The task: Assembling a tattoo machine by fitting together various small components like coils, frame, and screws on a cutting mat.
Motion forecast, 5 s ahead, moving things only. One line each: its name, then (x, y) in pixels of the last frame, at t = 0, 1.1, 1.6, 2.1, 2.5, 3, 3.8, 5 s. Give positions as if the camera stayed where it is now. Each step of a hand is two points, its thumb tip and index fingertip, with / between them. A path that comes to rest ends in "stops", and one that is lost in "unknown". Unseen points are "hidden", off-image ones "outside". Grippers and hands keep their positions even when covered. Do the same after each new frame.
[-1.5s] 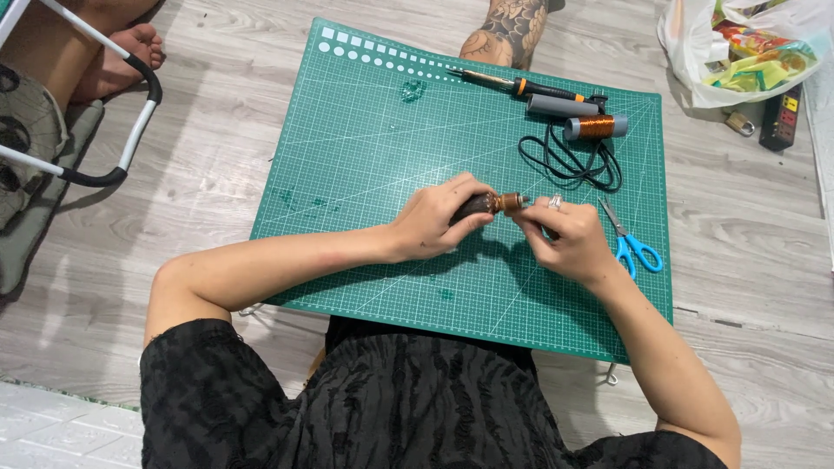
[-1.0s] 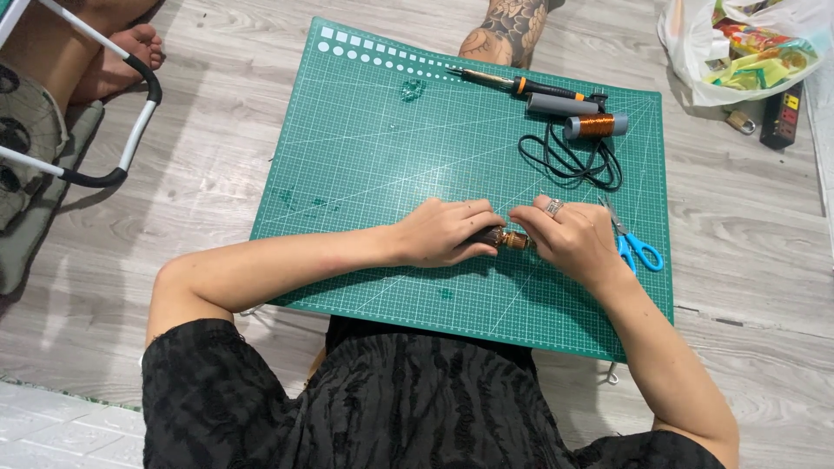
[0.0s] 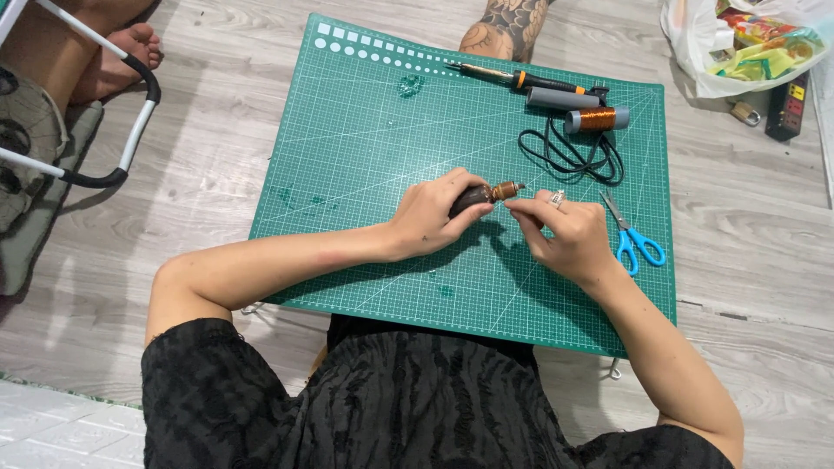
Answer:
copper-wound motor armature: (472, 198) (479, 237) (479, 219) (473, 205) (468, 201) (469, 201) (478, 223) (470, 198)
left hand: (487, 206)/(483, 187) (493, 251)/(500, 221) (491, 225)/(499, 198) (486, 210)/(487, 190) (482, 201)/(489, 189) (483, 204)/(496, 190) (492, 233)/(493, 205) (485, 201)/(490, 183)

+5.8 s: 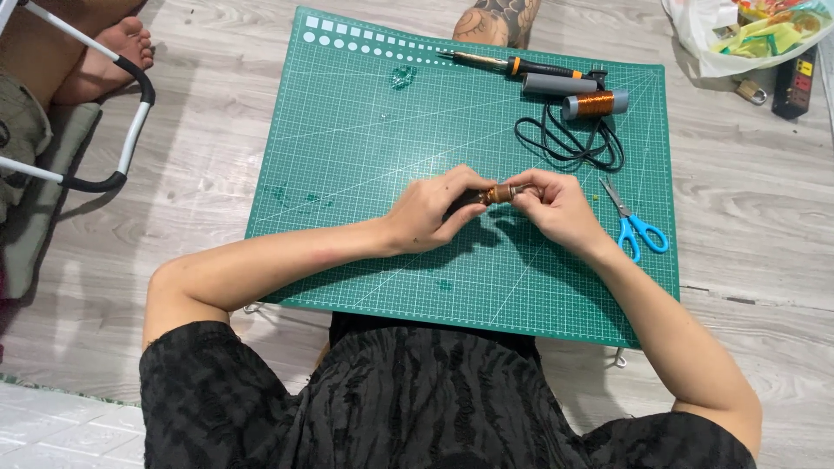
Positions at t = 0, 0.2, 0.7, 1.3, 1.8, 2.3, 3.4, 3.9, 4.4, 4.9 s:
copper-wound motor armature: (468, 198) (473, 220) (476, 208) (471, 206) (475, 225) (473, 225) (472, 205) (463, 194) (479, 226) (481, 228)
left hand: (482, 201)/(491, 185) (488, 227)/(498, 211) (490, 217)/(492, 191) (485, 214)/(492, 196) (492, 235)/(495, 216) (489, 234)/(492, 218) (487, 210)/(486, 195) (481, 195)/(480, 181) (490, 236)/(500, 220) (492, 240)/(498, 219)
right hand: (515, 199)/(501, 187) (506, 202)/(500, 197) (504, 210)/(503, 209) (513, 197)/(498, 194) (503, 199)/(508, 199) (502, 198)/(512, 201) (499, 210)/(498, 210) (501, 207)/(497, 205) (511, 202)/(506, 198) (506, 206)/(510, 207)

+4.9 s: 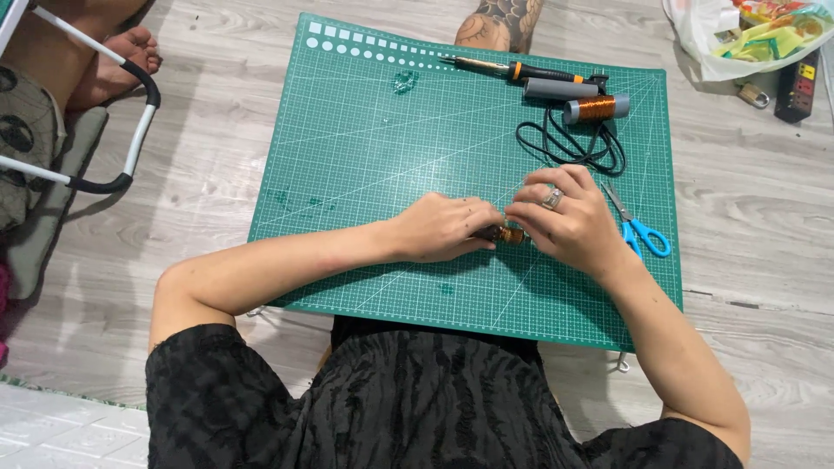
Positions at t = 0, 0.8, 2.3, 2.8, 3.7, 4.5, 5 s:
copper-wound motor armature: (482, 231) (474, 205) (482, 233) (484, 231) (483, 229) stops
left hand: (493, 242)/(499, 221) (486, 213)/(490, 205) (495, 245)/(508, 233) (491, 244)/(510, 225) (494, 245)/(500, 227) (498, 231)/(488, 219) (498, 230)/(488, 217)
right hand: (507, 208)/(511, 209) (506, 214)/(503, 212) (512, 215)/(512, 211) (508, 213)/(511, 213) (509, 222)/(515, 222) (494, 236)/(504, 222) (495, 237)/(507, 224)

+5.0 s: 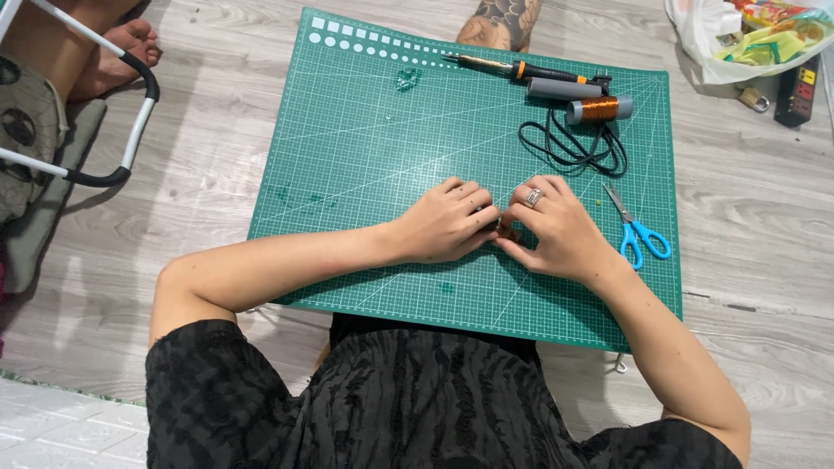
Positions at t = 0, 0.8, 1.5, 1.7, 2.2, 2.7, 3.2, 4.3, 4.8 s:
copper-wound motor armature: (485, 221) (485, 210) (494, 195) (489, 199) (481, 209) (468, 201) (470, 205) (468, 213) (459, 207)
left hand: (500, 229)/(490, 216) (492, 224)/(504, 215) (500, 261)/(498, 262) (496, 218)/(505, 200) (495, 219)/(507, 195) (485, 211)/(492, 185) (488, 220)/(496, 190) (484, 220)/(497, 198) (482, 214)/(490, 194)
right hand: (497, 236)/(509, 223) (505, 221)/(510, 218) (525, 202)/(527, 220) (518, 206)/(520, 225) (520, 195)/(508, 230) (506, 214)/(487, 215) (501, 214)/(496, 222) (491, 224)/(492, 228) (499, 217)/(495, 220)

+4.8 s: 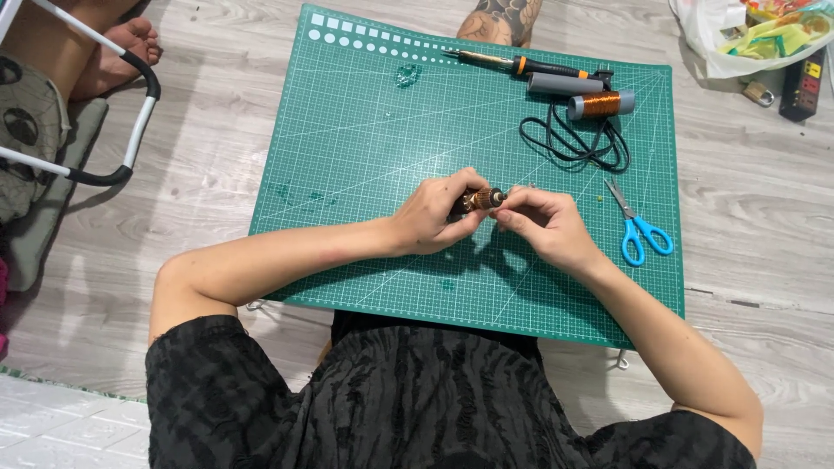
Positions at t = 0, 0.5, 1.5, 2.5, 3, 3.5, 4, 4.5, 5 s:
copper-wound motor armature: (460, 205) (461, 190) (459, 184) (460, 188) (459, 188) (459, 189) (453, 186) (449, 182) (449, 180)
left hand: (483, 212)/(491, 192) (470, 165)/(480, 174) (484, 177)/(481, 181) (484, 181)/(482, 185) (484, 181)/(482, 184) (484, 185)/(482, 181) (479, 175)/(480, 175) (472, 164)/(473, 165) (472, 164)/(473, 164)
right hand: (500, 215)/(496, 219) (506, 209)/(496, 211) (513, 197)/(499, 194) (513, 197)/(500, 195) (514, 197)/(502, 194) (513, 198)/(501, 195) (506, 201)/(503, 183) (473, 225)/(471, 231) (456, 251)/(454, 256)

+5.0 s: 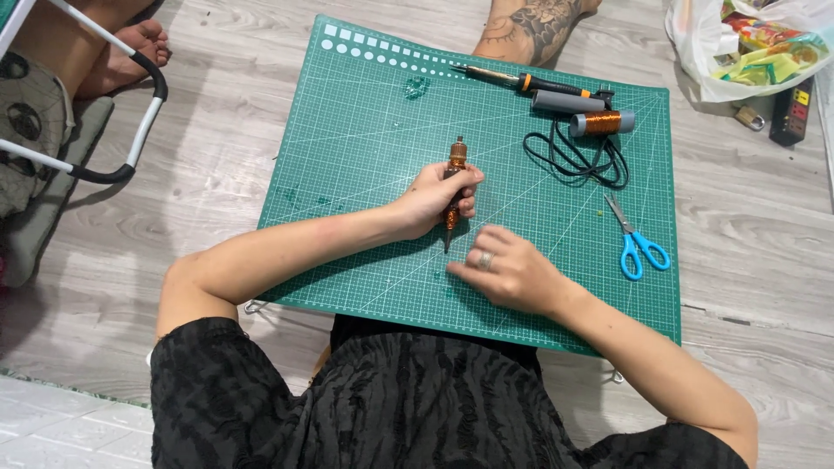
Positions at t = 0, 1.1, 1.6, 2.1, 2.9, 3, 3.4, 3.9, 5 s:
left hand: (477, 175)/(478, 175) (481, 181)/(481, 182) (475, 184)/(466, 189) (472, 185)/(466, 188) (469, 171)/(466, 178) (467, 169)/(466, 176) (462, 162)/(460, 169) (461, 164)/(463, 167) (465, 169)/(464, 172)
right hand: (459, 260)/(457, 265) (517, 228)/(495, 225) (531, 222)/(517, 236) (528, 246)/(527, 250) (477, 233)/(465, 229) (475, 231)/(464, 225) (464, 266)/(446, 284) (560, 189)/(533, 191) (478, 248)/(469, 243)

